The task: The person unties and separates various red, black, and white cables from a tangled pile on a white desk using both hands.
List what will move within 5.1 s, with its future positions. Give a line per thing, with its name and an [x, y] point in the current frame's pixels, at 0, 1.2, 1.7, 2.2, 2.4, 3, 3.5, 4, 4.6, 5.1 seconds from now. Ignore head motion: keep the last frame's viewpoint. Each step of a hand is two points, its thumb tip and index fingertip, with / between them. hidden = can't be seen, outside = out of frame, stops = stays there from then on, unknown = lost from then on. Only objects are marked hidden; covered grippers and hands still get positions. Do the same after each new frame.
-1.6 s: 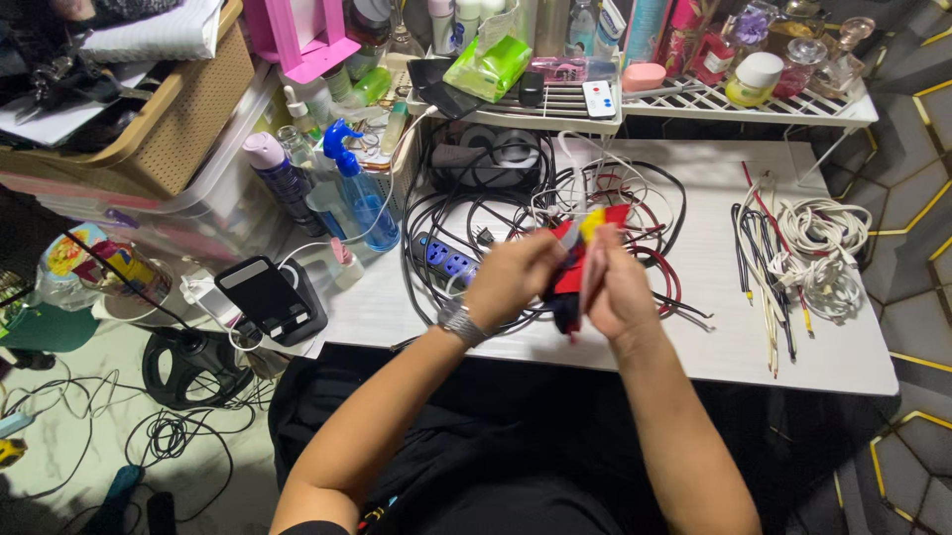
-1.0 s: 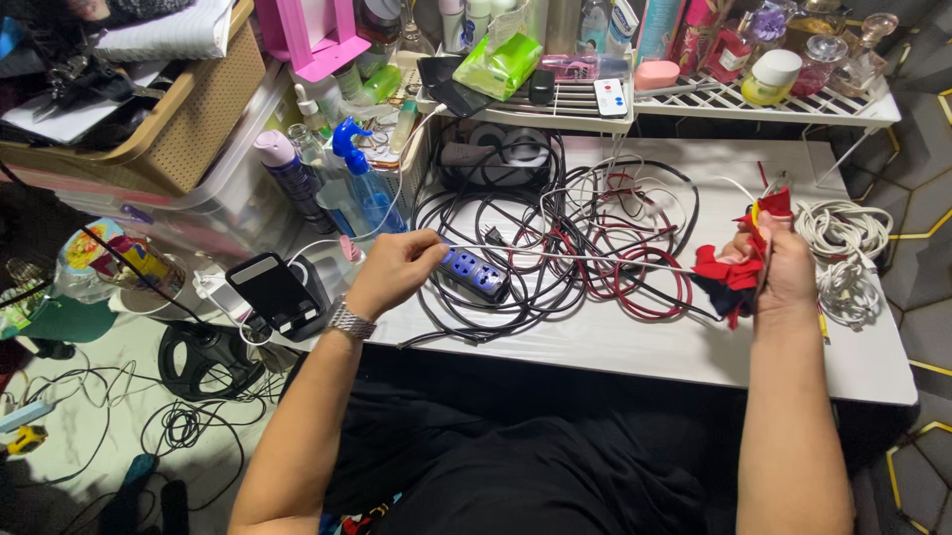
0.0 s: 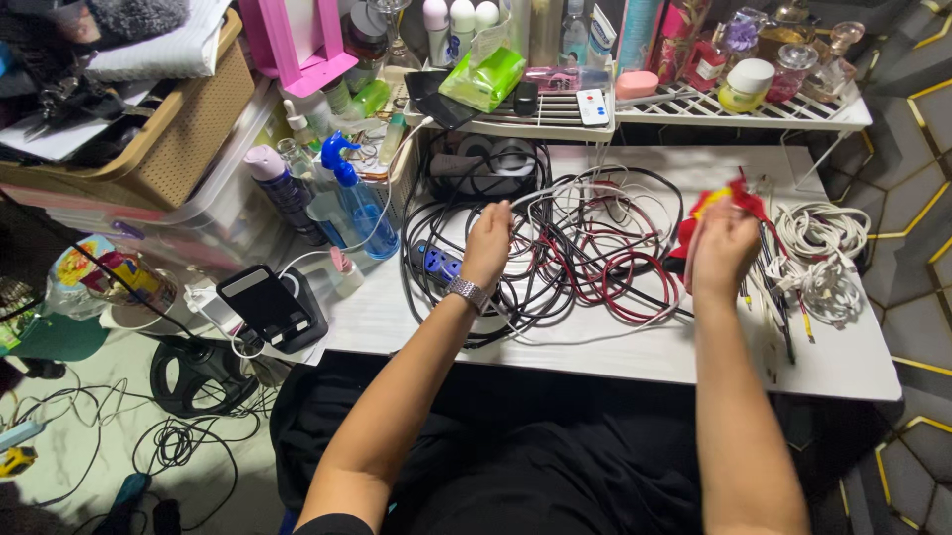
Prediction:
red, navy and yellow cloth: [712, 220] [575, 252] [653, 249] [682, 259] [596, 259] [711, 258] [592, 260] [652, 275] [726, 284] [614, 286]
long white cable: [573, 184] [513, 204] [542, 257] [513, 203] [530, 230] [547, 243] [558, 247] [544, 263] [529, 213] [548, 289]
left hand: [516, 206]/[518, 230] [501, 229]/[506, 227] [465, 271]/[466, 268] [397, 213]/[405, 222] [512, 236]/[513, 234] [403, 236]/[410, 245] [524, 247]/[523, 246] [450, 269]/[451, 274] [446, 214]/[458, 221] [514, 295]/[514, 291]
right hand: [724, 197]/[712, 213] [629, 225]/[609, 219] [679, 211]/[672, 209] [724, 229]/[702, 223] [657, 229]/[642, 231] [737, 211]/[732, 214] [638, 241]/[621, 237] [674, 229]/[670, 228] [738, 224]/[707, 236] [651, 235]/[638, 240]

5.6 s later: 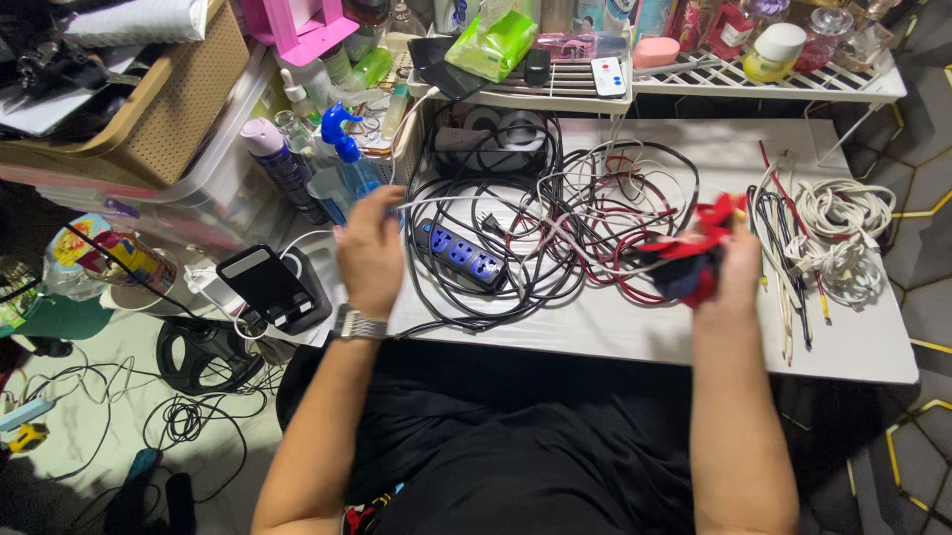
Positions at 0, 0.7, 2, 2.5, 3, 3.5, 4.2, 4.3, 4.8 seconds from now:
red, navy and yellow cloth: [693, 256] [614, 240] [731, 221] [603, 242] [733, 193] [618, 250] [751, 252] [713, 249] [620, 229]
long white cable: [528, 215] [570, 247] [533, 220] [528, 209] [571, 240] [524, 213] [601, 199] [602, 197] [554, 233]
left hand: [394, 221]/[406, 201] [573, 280]/[568, 284] [488, 209]/[492, 213] [465, 183]/[460, 200] [469, 229]/[466, 235] [456, 188]/[453, 203] [424, 200]/[433, 193] [471, 228]/[491, 212] [599, 277]/[589, 265]
right hand: [729, 216]/[714, 211] [667, 194]/[644, 195] [739, 199]/[726, 220] [613, 248]/[591, 235] [737, 188]/[715, 213] [603, 246]/[591, 238] [775, 208]/[760, 205] [746, 202]/[733, 197] [666, 206]/[668, 202]

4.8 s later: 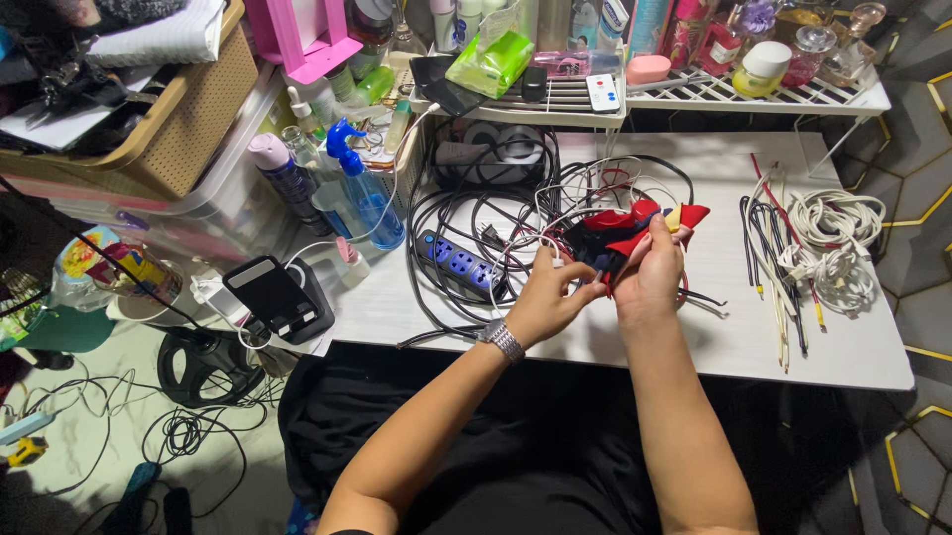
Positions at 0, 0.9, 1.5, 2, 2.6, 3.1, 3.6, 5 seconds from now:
red, navy and yellow cloth: [619, 239] [618, 268] [653, 270] [655, 276] [694, 266] [583, 261] [704, 261] [692, 266]
long white cable: [553, 242] [580, 242] [541, 165] [578, 287] [525, 220] [586, 205] [555, 242] [531, 207]
left hand: [598, 286]/[588, 274] [585, 280]/[576, 285] [453, 221]/[466, 229] [534, 289]/[525, 301] [363, 221]/[370, 241] [564, 256]/[564, 256] [432, 238]/[437, 261] [397, 226]/[412, 235]
right hand: [663, 217]/[665, 213] [641, 236]/[631, 234] [709, 242]/[688, 242] [679, 245]/[677, 239] [721, 238]/[715, 239] [622, 237]/[603, 247] [743, 230]/[722, 231] [727, 227]/[717, 234]

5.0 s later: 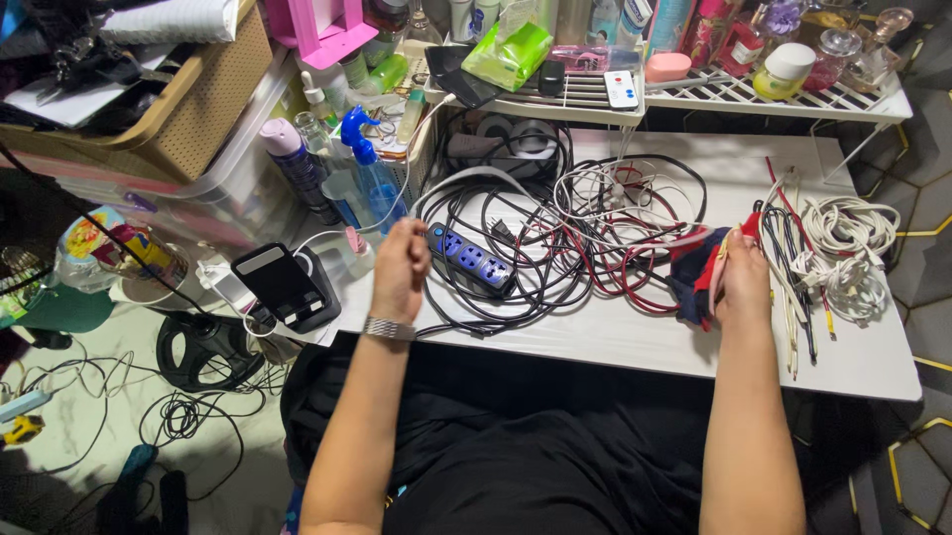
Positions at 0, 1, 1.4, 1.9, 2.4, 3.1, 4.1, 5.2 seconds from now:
red, navy and yellow cloth: [702, 270] [718, 265] [768, 285] [620, 238] [690, 250] [603, 272] [719, 275] [647, 284]
long white cable: [543, 205] [550, 250] [575, 260] [586, 203] [579, 236] [600, 212] [547, 234] [578, 260]
left hand: [408, 220]/[422, 230] [395, 238]/[390, 264] [337, 214]/[354, 214] [575, 242]/[587, 248] [476, 220]/[491, 246] [563, 231]/[568, 232] [400, 196]/[420, 210] [531, 251]/[521, 246]
right hand: [739, 232]/[729, 238] [760, 231]/[755, 229] [838, 248]/[814, 246] [677, 193]/[643, 194] [731, 219]/[728, 212] [661, 249]/[642, 252] [754, 231]/[747, 231] [629, 280]/[624, 275]

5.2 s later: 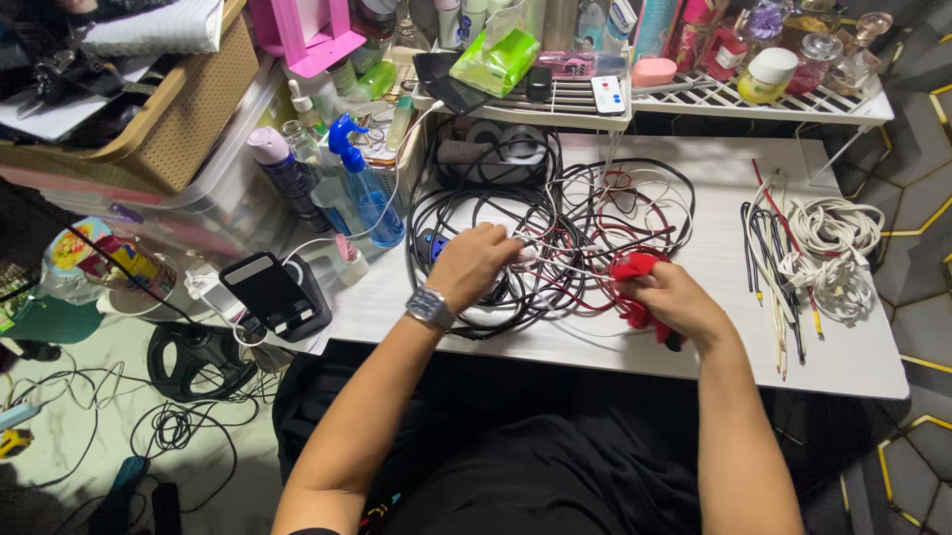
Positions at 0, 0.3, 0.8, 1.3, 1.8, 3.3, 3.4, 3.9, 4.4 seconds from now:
red, navy and yellow cloth: [640, 290] [695, 281] [637, 278] [641, 277] [606, 261] [850, 153] [855, 152] [709, 162] [612, 180]
long white cable: [570, 267] [573, 248] [566, 211] [576, 215] [576, 252] [723, 189] [723, 196] [611, 160] [590, 207]
left hand: [523, 258]/[513, 254] [466, 241]/[464, 234] [502, 233]/[502, 230] [520, 234]/[544, 247] [556, 294]/[549, 296] [577, 285]/[570, 283] [607, 293]/[600, 286] [601, 267]/[605, 269] [631, 288]/[635, 273]
right hand: [621, 286]/[616, 281] [685, 260]/[681, 256] [689, 248]/[683, 239] [694, 260]/[667, 245] [630, 223]/[622, 226] [881, 118]/[868, 113] [910, 101]/[867, 101] [700, 143]/[700, 133] [622, 175]/[614, 168]

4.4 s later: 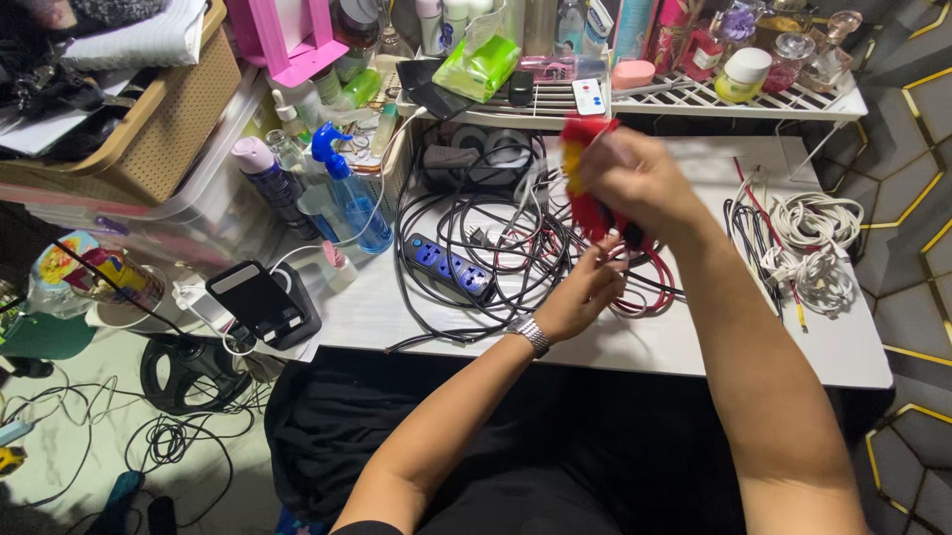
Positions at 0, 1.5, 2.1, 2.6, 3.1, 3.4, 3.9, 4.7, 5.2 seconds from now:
red, navy and yellow cloth: [592, 181] [589, 240] [624, 237] [706, 249] [597, 267] [657, 258] [623, 278] [654, 268] [582, 273]
long white cable: [573, 208] [553, 233] [489, 206] [528, 180] [542, 285] [484, 239] [501, 220] [498, 244] [524, 182]
left hand: [617, 287]/[621, 272] [520, 241]/[511, 247] [369, 183]/[378, 198] [411, 202]/[426, 208] [514, 292]/[506, 297] [343, 233]/[344, 248] [401, 214]/[411, 215] [386, 229]/[381, 250] [454, 210]/[462, 216]
right hand: [601, 176]/[593, 169] [614, 200]/[599, 209] [635, 260]/[616, 238] [761, 226]/[733, 216] [639, 218]/[621, 224] [681, 226]/[673, 218] [657, 248]/[646, 246] [678, 240]/[666, 231] [630, 241]/[606, 235]

